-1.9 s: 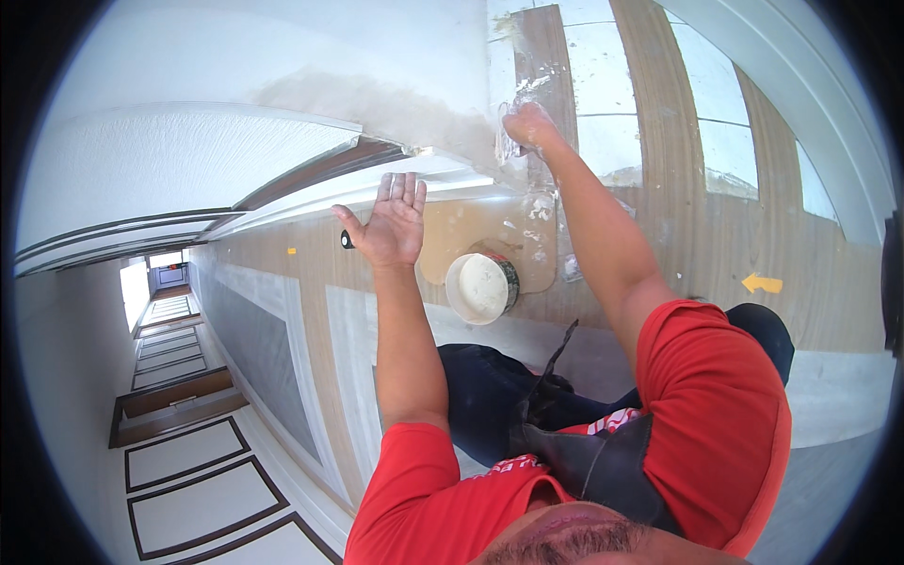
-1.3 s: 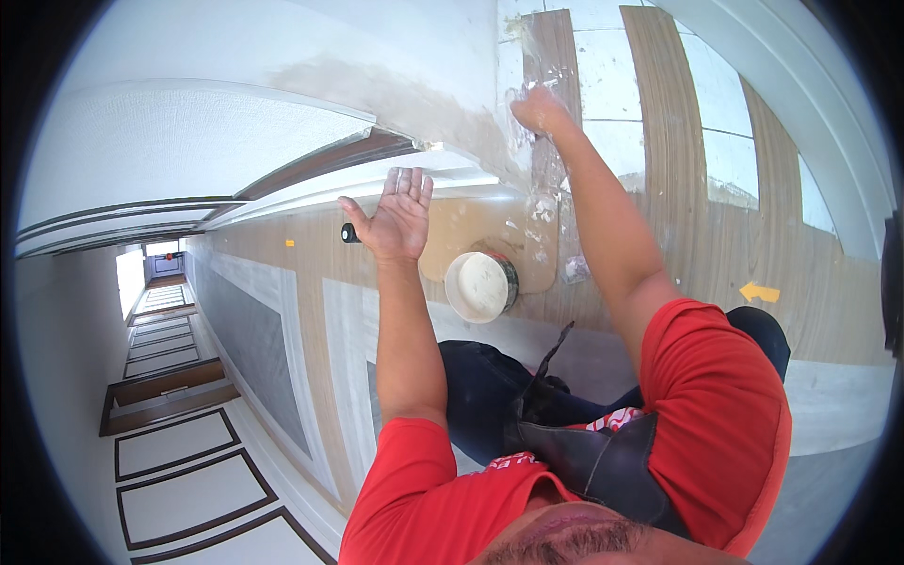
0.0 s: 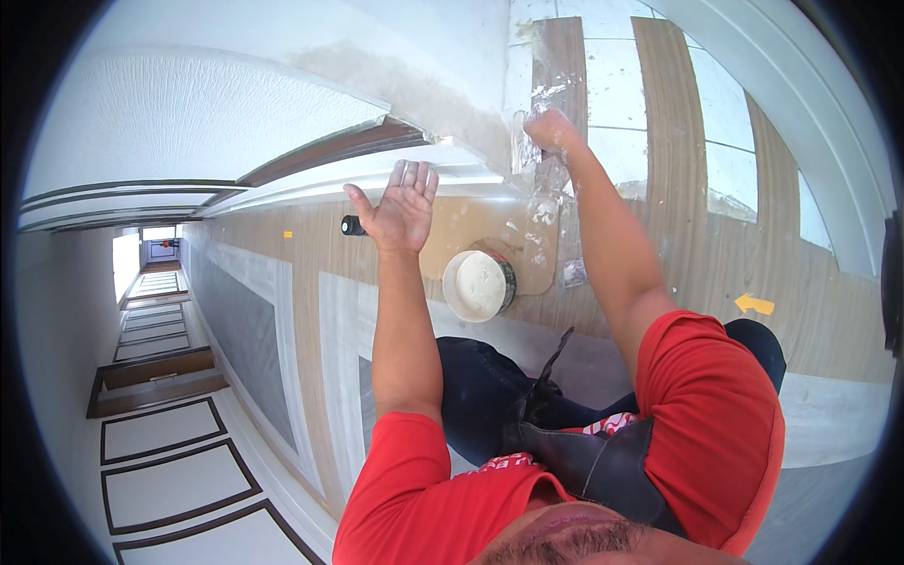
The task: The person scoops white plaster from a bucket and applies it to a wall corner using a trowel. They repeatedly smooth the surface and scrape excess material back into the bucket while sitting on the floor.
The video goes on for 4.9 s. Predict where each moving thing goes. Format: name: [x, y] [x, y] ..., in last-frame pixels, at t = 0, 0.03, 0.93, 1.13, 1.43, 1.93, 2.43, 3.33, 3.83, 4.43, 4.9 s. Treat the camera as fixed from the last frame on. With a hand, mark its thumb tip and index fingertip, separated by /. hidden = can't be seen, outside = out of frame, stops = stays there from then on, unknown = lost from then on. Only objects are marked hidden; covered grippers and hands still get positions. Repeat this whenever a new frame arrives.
wide plaster-covered trowel: [523, 145] [521, 148] [492, 122] [499, 116] [530, 148] [525, 151] [529, 141] [488, 109] [492, 103] [440, 78] [511, 117]
right hand: [528, 127]/[536, 140] [527, 129]/[534, 141] [483, 107]/[501, 121] [504, 93]/[518, 111] [529, 129]/[539, 139] [525, 133]/[532, 144] [534, 120]/[542, 132] [495, 91]/[503, 109] [494, 80]/[510, 98] [434, 67]/[452, 78] [512, 87]/[524, 97]

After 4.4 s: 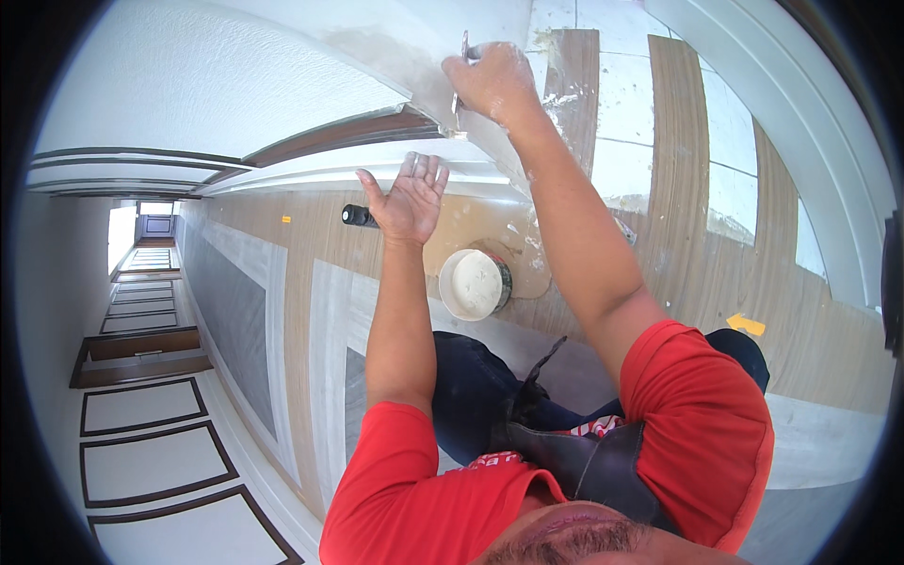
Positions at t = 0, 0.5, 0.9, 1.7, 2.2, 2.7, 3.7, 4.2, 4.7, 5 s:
wide plaster-covered trowel: [460, 76] [523, 122] [497, 105] [518, 118] [469, 80] [529, 60] [475, 161] [503, 291] [536, 255] [514, 273]
right hand: [457, 64]/[472, 77] [528, 92]/[538, 103] [514, 80]/[519, 93] [534, 93]/[539, 98] [488, 49]/[494, 64] [555, 47]/[550, 49] [499, 151]/[493, 149] [533, 295]/[500, 299] [559, 277]/[531, 267] [538, 292]/[509, 284]

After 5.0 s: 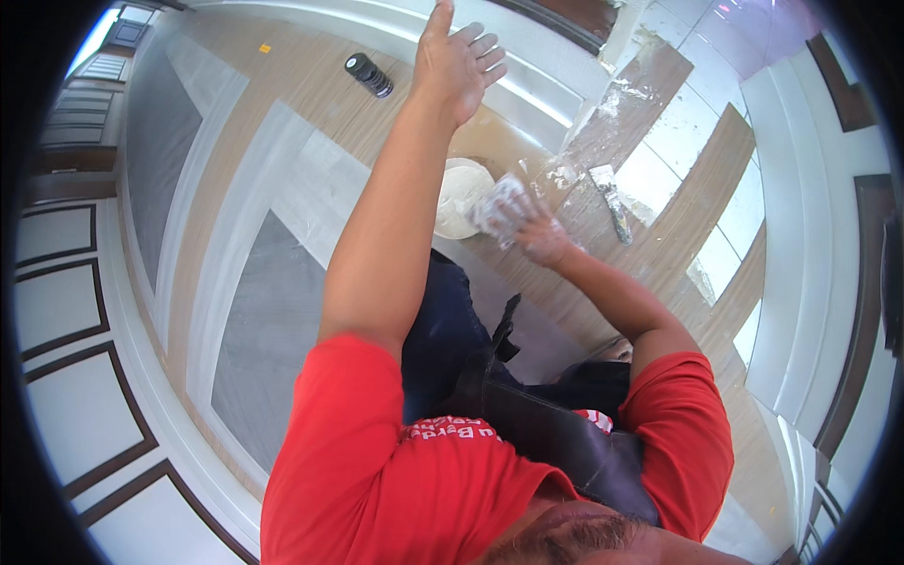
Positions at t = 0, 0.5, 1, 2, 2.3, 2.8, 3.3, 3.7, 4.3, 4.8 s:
wide plaster-covered trowel: [503, 209] [563, 185] [519, 114] [481, 220] [493, 229] [487, 216] [500, 231] [551, 214] [603, 139] [588, 97]
left hand: outside/[478, 32] [369, 5]/[431, 13] [331, 32]/[390, 16] [267, 75]/[282, 60] outside/[273, 15] [296, 149]/[325, 122] [281, 168]/[317, 136] [321, 107]/[350, 103] [478, 30]/[492, 66] [483, 20]/[493, 69]
right hand: [515, 239]/[494, 217] [571, 202]/[561, 185] [500, 125]/[499, 122] [511, 232]/[480, 223] [520, 241]/[489, 239] [521, 226]/[491, 220] [536, 241]/[502, 239] [571, 222]/[545, 214] [621, 141]/[610, 130] [617, 108]/[608, 98]

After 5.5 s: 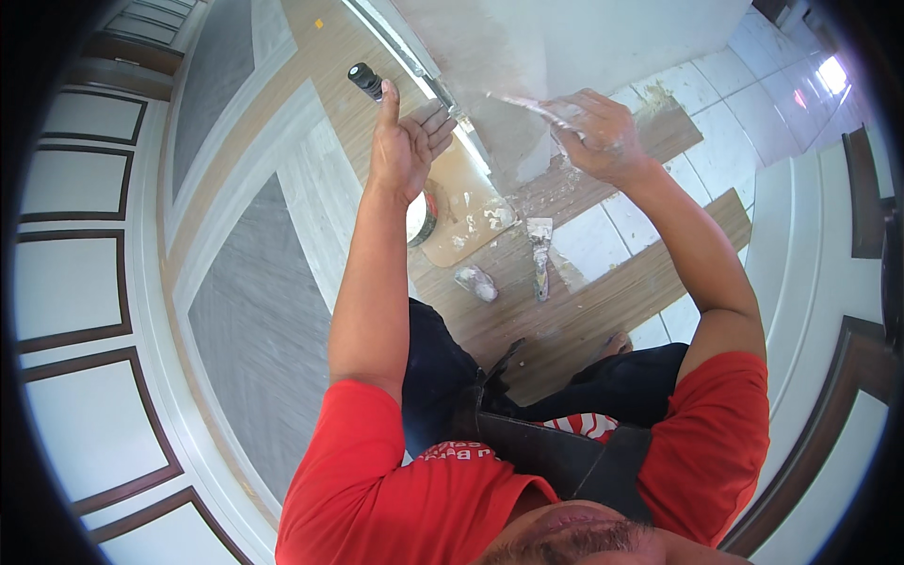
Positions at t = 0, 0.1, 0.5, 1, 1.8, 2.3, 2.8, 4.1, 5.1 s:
wide plaster-covered trowel: [531, 107] [533, 111] [513, 142] [529, 136] [519, 135] [513, 149] [538, 138] [528, 110] [528, 98]
right hand: [557, 125]/[546, 110] [557, 129]/[550, 115] [529, 158]/[525, 142] [540, 150]/[535, 133] [535, 147]/[531, 133] [536, 157]/[531, 142] [563, 154]/[549, 131] [567, 140]/[539, 108] [573, 119]/[546, 97]

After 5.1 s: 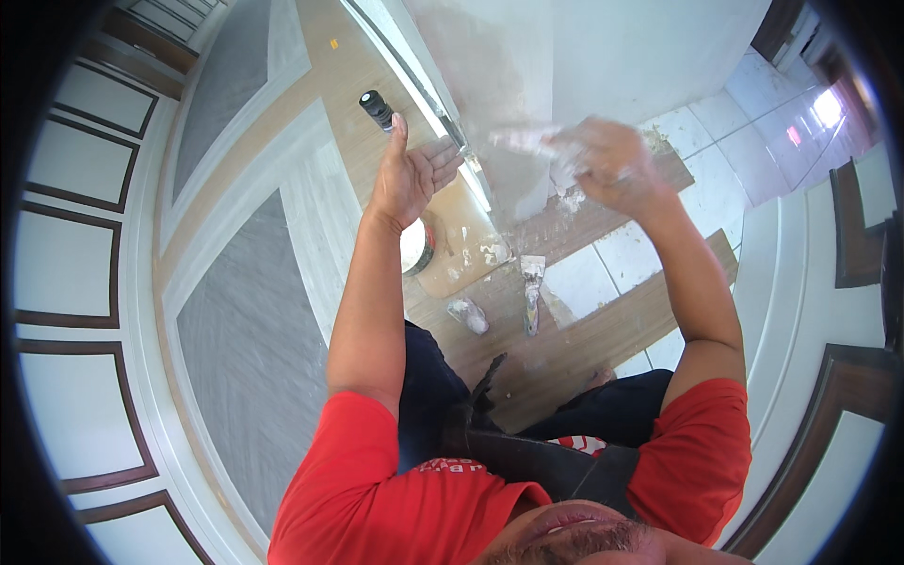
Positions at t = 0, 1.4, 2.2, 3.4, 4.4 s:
wide plaster-covered trowel: [531, 141] [532, 145] [514, 64] [532, 53] [520, 30]
right hand: [571, 163]/[548, 141] [559, 146]/[566, 139] [554, 78]/[545, 65] [543, 55]/[548, 53] [546, 39]/[554, 23]

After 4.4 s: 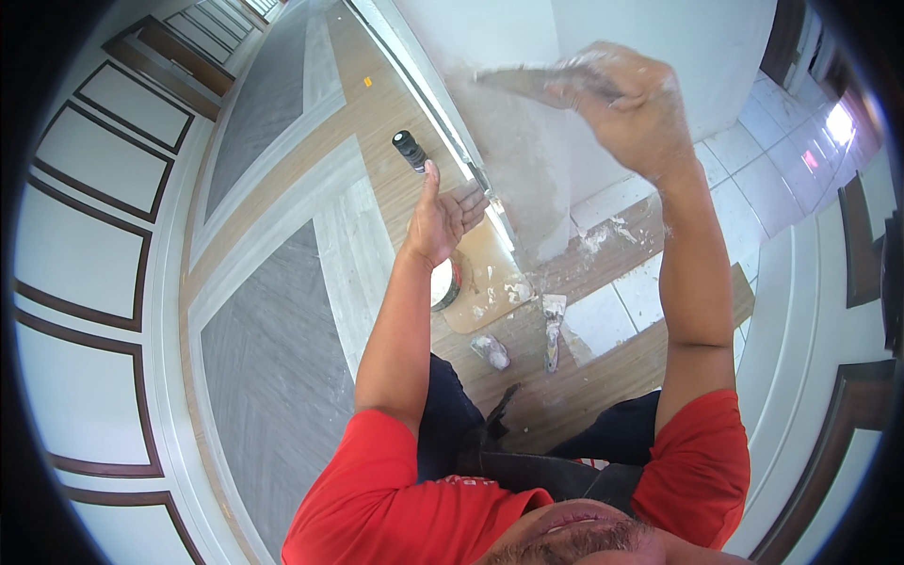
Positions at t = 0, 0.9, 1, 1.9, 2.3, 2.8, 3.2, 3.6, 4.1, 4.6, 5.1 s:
wide plaster-covered trowel: [537, 85] [557, 160] [543, 164] [582, 99] [562, 163] [578, 151] [541, 165] [569, 121] [517, 158] [523, 155] [537, 166]
right hand: [559, 92]/[566, 76] [587, 159]/[576, 146] [583, 168]/[563, 158] [598, 102]/[610, 92] [572, 162]/[578, 157] [593, 159]/[592, 150] [569, 170]/[555, 159] [583, 133]/[589, 129] [535, 164]/[542, 160] [545, 161]/[552, 164] [553, 167]/[561, 166]

